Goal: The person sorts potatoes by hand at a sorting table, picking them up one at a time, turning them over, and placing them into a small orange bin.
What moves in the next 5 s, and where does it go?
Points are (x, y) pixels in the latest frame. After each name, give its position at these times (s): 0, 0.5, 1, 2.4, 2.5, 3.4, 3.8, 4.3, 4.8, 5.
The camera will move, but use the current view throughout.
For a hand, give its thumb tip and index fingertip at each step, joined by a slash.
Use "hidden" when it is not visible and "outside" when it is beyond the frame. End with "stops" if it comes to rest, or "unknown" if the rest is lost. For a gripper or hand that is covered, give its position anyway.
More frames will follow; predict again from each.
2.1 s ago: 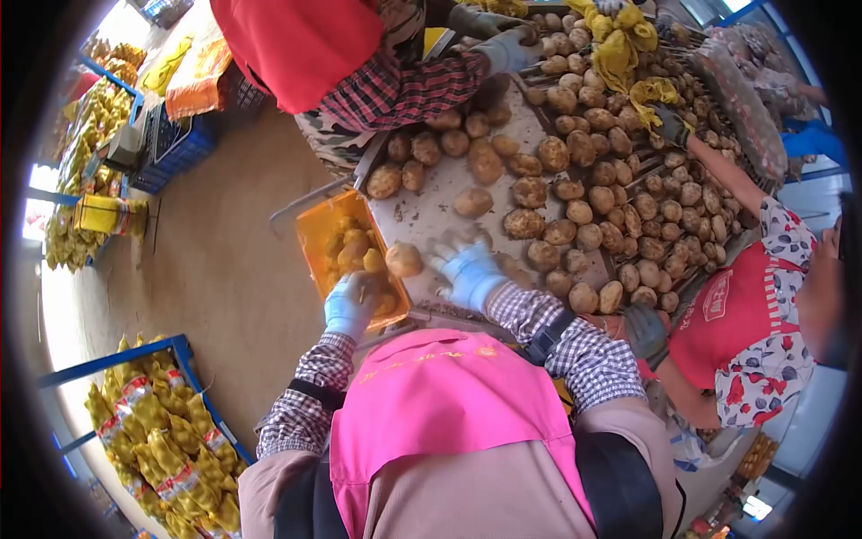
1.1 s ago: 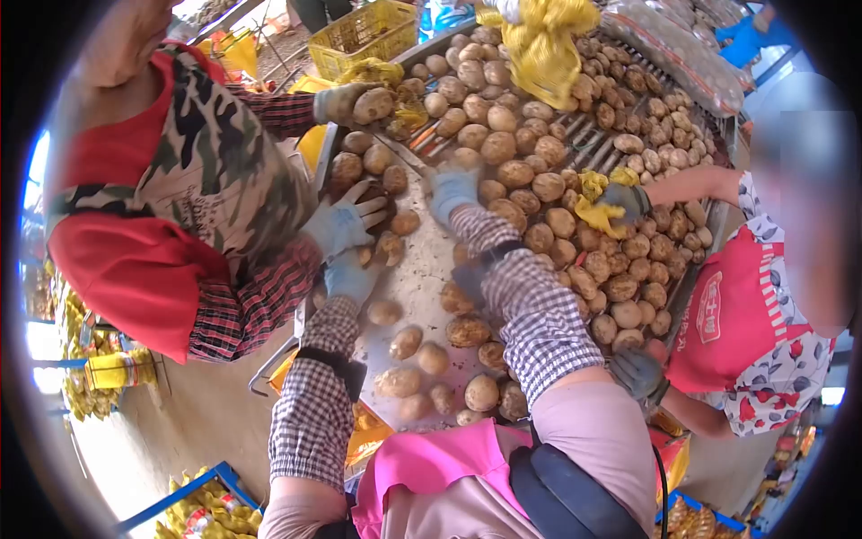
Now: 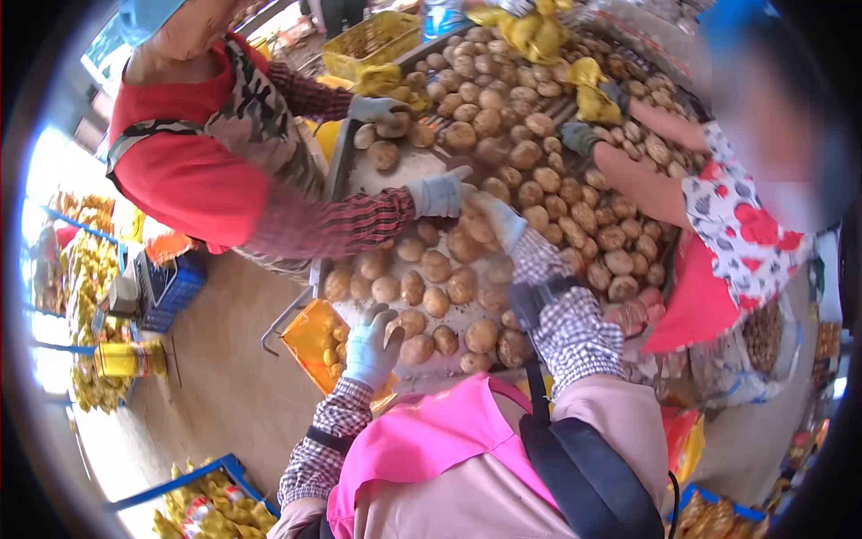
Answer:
handful of potatoes: (477, 222) (555, 426) hidden hidden hidden hidden hidden hidden hidden hidden
left hand: (399, 332)/(394, 315) (467, 374)/(470, 364) (436, 387)/(443, 368) (362, 374)/(356, 359) (388, 366)/(374, 338) (421, 356)/(402, 317) (427, 296)/(411, 259) (475, 254)/(468, 236) (425, 255)/(410, 235) (432, 252)/(418, 226)
right hand: (469, 191)/(458, 198) (569, 398)/(558, 408) (673, 362)/(673, 352) (412, 382)/(399, 346) (457, 351)/(461, 317) (466, 328)/(464, 299) (506, 202)/(510, 186) (509, 271)/(500, 258) (548, 272)/(528, 275) (556, 279)/(539, 278)

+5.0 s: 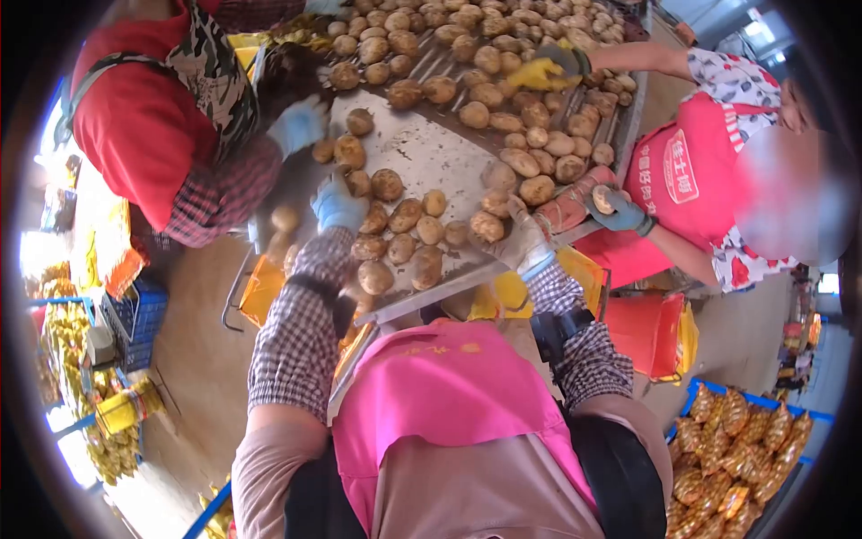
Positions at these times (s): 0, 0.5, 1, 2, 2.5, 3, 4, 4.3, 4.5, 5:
small brown potato: hidden hidden hidden hidden (333, 347) (310, 356) hidden hidden hidden hidden
round tan potato: hidden hidden hidden hidden (338, 242) (312, 293) hidden hidden hidden hidden
left hand: (364, 195)/(342, 170) (363, 268)/(353, 221) (387, 302)/(380, 255) (377, 316)/(336, 272) (349, 352)/(327, 333) (326, 354)/(302, 343) (380, 293)/(344, 251) (383, 269)/(360, 228) (348, 258)/(318, 222) (373, 295)/(351, 251)
right hand: (514, 196)/(494, 198) (604, 334)/(595, 339) (497, 326)/(496, 305) (415, 259)/(412, 237) (367, 259)/(360, 246) (329, 302)/(297, 283) (408, 270)/(393, 240) (398, 126)/(393, 108) (396, 175)/(386, 161) (448, 131)/(449, 98)

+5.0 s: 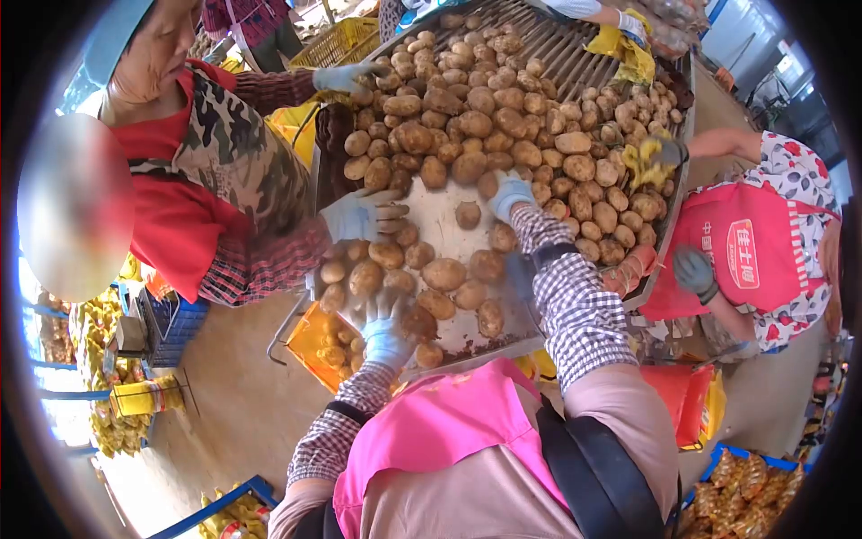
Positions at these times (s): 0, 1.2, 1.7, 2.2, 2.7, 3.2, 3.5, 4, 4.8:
round brown potato: hidden hidden hidden hidden hidden (376, 335) (344, 356) (372, 318) (356, 353)
left hand: (417, 335)/(402, 293) (459, 348)/(458, 309) (439, 347)/(428, 312) (425, 329)/(414, 292) (417, 345)/(409, 312) (359, 386)/(343, 372) (361, 387)/(350, 377) (364, 348)/(358, 335) (368, 368)/(347, 338)
right hand: (494, 198)/(497, 169) (607, 274)/(607, 264) (533, 245)/(547, 230) (736, 351)/(730, 341) (497, 315)/(497, 260) (389, 307)/(374, 288) (382, 310)/(372, 296) (380, 317)/(364, 300) (372, 254)/(371, 235)

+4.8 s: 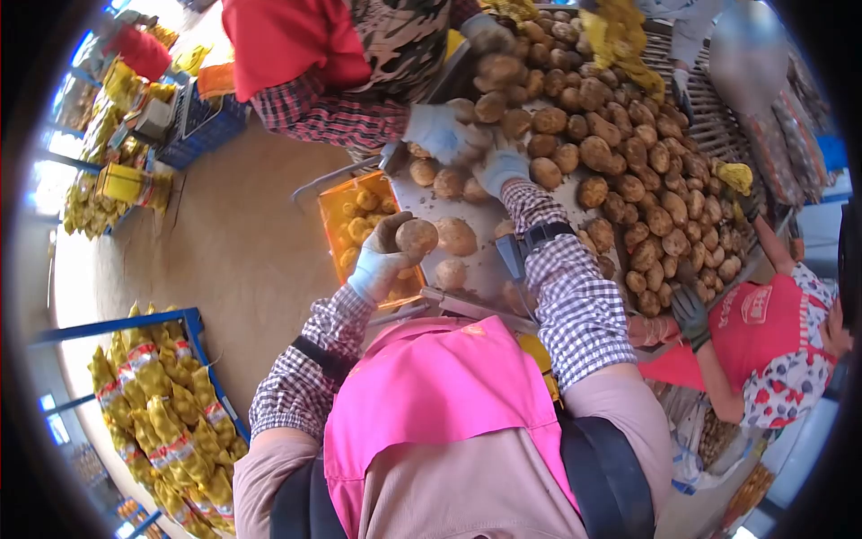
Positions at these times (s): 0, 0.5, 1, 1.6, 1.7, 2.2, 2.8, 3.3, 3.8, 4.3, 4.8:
large reddish-brown potato: hidden hidden hidden hidden hidden hidden (487, 184) (445, 227) (469, 258) (405, 268) hidden
round brown potato: (416, 237) (439, 247) hidden hidden hidden hidden hidden hidden hidden hidden hidden
left hand: (418, 259)/(411, 218) (443, 273)/(434, 221) (437, 275)/(449, 249) (419, 269)/(417, 226) (397, 267)/(387, 229) (387, 271)/(375, 240) (382, 271)/(368, 239) (427, 262)/(423, 220) (452, 281)/(463, 247) (401, 251)/(406, 242) (366, 282)/(356, 266)
right hand: (476, 160)/(485, 143) (441, 255)/(444, 221) (664, 478)/(663, 470) (471, 272)/(483, 233) (447, 274)/(448, 241) (465, 211)/(488, 173) (403, 227)/(401, 191) (432, 265)/(450, 204) (504, 255)/(499, 253) (544, 285)/(569, 263) (553, 193)/(573, 177)

